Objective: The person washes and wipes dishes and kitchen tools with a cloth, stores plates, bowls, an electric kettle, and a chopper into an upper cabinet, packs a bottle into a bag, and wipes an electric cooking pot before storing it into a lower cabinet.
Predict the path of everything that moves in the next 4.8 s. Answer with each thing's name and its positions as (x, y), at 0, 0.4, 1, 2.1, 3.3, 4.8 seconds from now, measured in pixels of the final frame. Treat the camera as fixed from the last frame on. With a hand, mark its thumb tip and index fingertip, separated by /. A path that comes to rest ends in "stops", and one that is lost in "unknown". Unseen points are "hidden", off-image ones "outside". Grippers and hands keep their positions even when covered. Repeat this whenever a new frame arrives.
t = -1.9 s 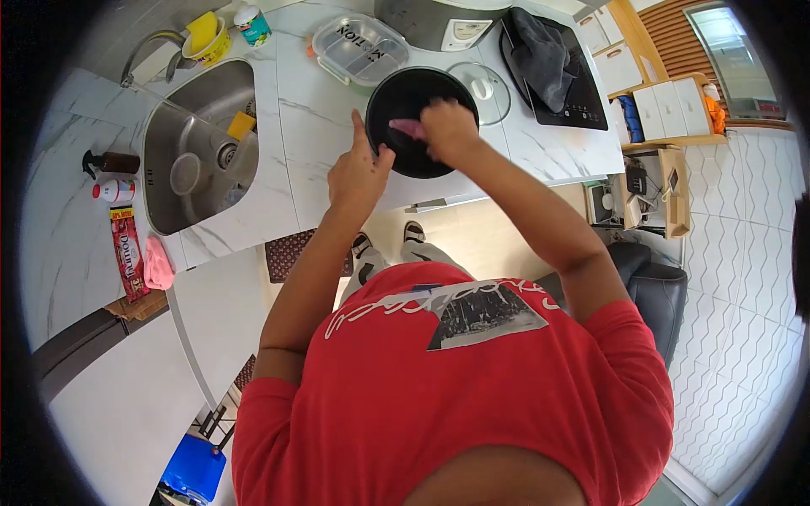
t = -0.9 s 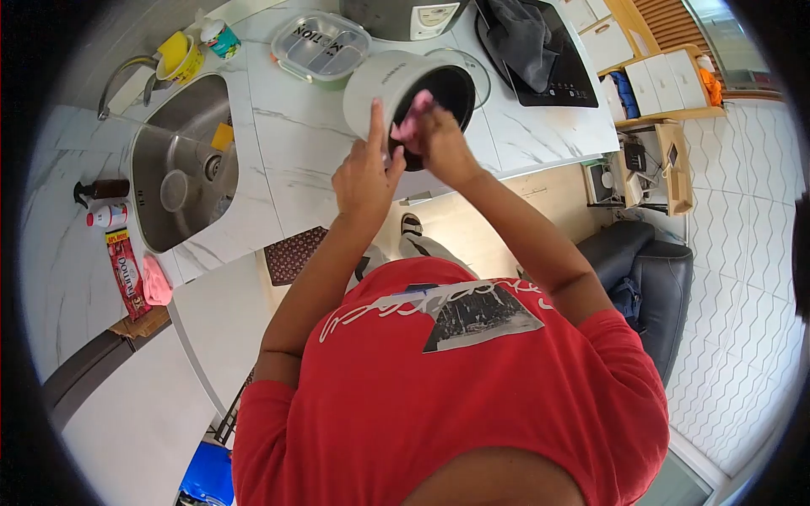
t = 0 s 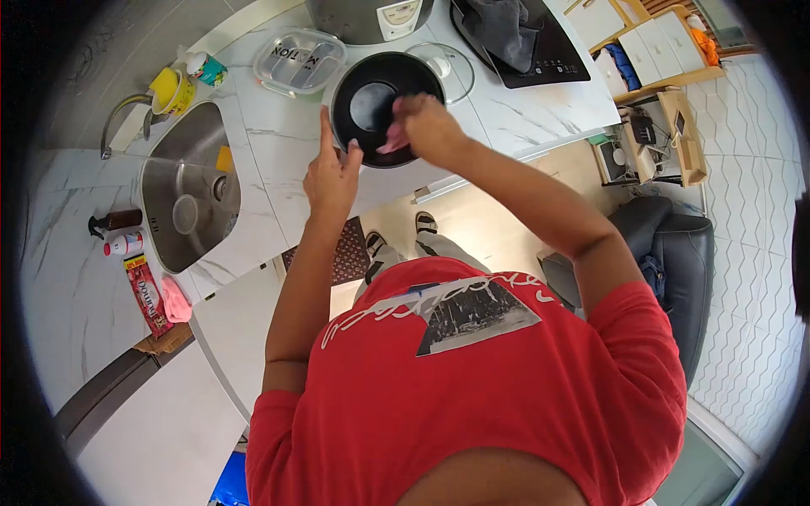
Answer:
white electric cooking pot with black interior: (386, 110) (384, 121) (392, 105) (315, 74) (313, 125) (439, 91)
glass lid with white knob: (443, 72) (443, 72) (443, 72) (443, 72) (438, 75) (443, 90)
pink wiping cloth: (396, 132) (409, 147) (409, 71) (400, 101) (359, 190) (359, 190)
left hand: (356, 144)/(321, 112) (346, 150)/(324, 123) (346, 133)/(327, 99) (323, 119)/(349, 123) (325, 187)/(247, 170) (449, 165)/(430, 147)
right hand: (396, 141)/(385, 125) (403, 154)/(398, 144) (417, 81)/(419, 76) (404, 78)/(391, 56) (437, 71)/(446, 63) (452, 74)/(460, 71)

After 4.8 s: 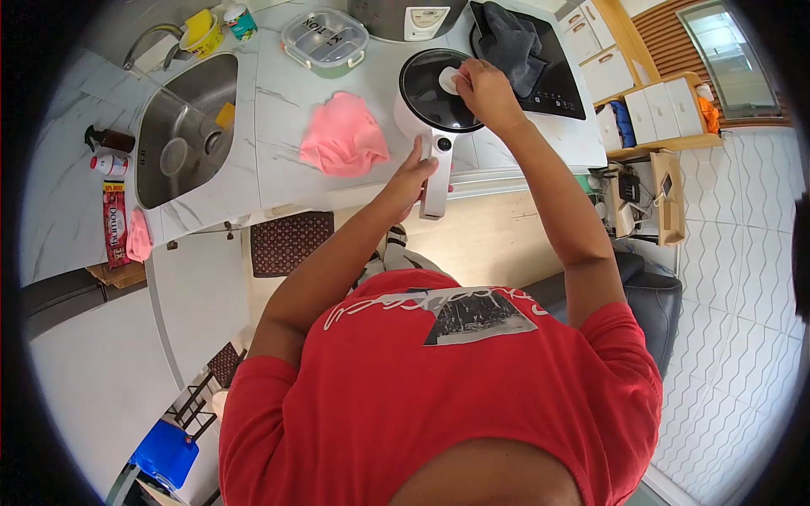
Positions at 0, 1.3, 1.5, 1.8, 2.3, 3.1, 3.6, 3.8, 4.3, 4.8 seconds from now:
white electric cooking pot with black interior: (442, 101) (384, 117) (376, 119) (397, 101) (457, 94) stops
glass lid with white knob: (445, 89) (396, 120) (391, 124) (416, 99) (459, 89) (460, 78) (482, 79) (486, 84) (487, 92) (488, 91)
pink wiping cloth: (343, 137) (343, 137) (343, 137) (343, 137) (343, 131) (477, 65) (490, 110) (475, 104) (453, 53) (549, 124)
left hand: (434, 157)/(420, 140) (372, 217)/(355, 175) (374, 221)/(357, 180) (405, 178)/(408, 172) (414, 171)/(400, 146) (460, 86)/(463, 59) (478, 81)/(479, 63) (477, 79)/(481, 66) (475, 87)/(474, 78) (473, 149)/(446, 139)
right hand: (458, 76)/(466, 75) (447, 206)/(445, 180) (445, 208)/(443, 186) (469, 271)/(471, 259) (325, 148)/(329, 127) (480, 70)/(471, 51) (481, 99)/(473, 93) (442, 105)/(436, 100) (474, 59)/(453, 44) (565, 124)/(572, 112)

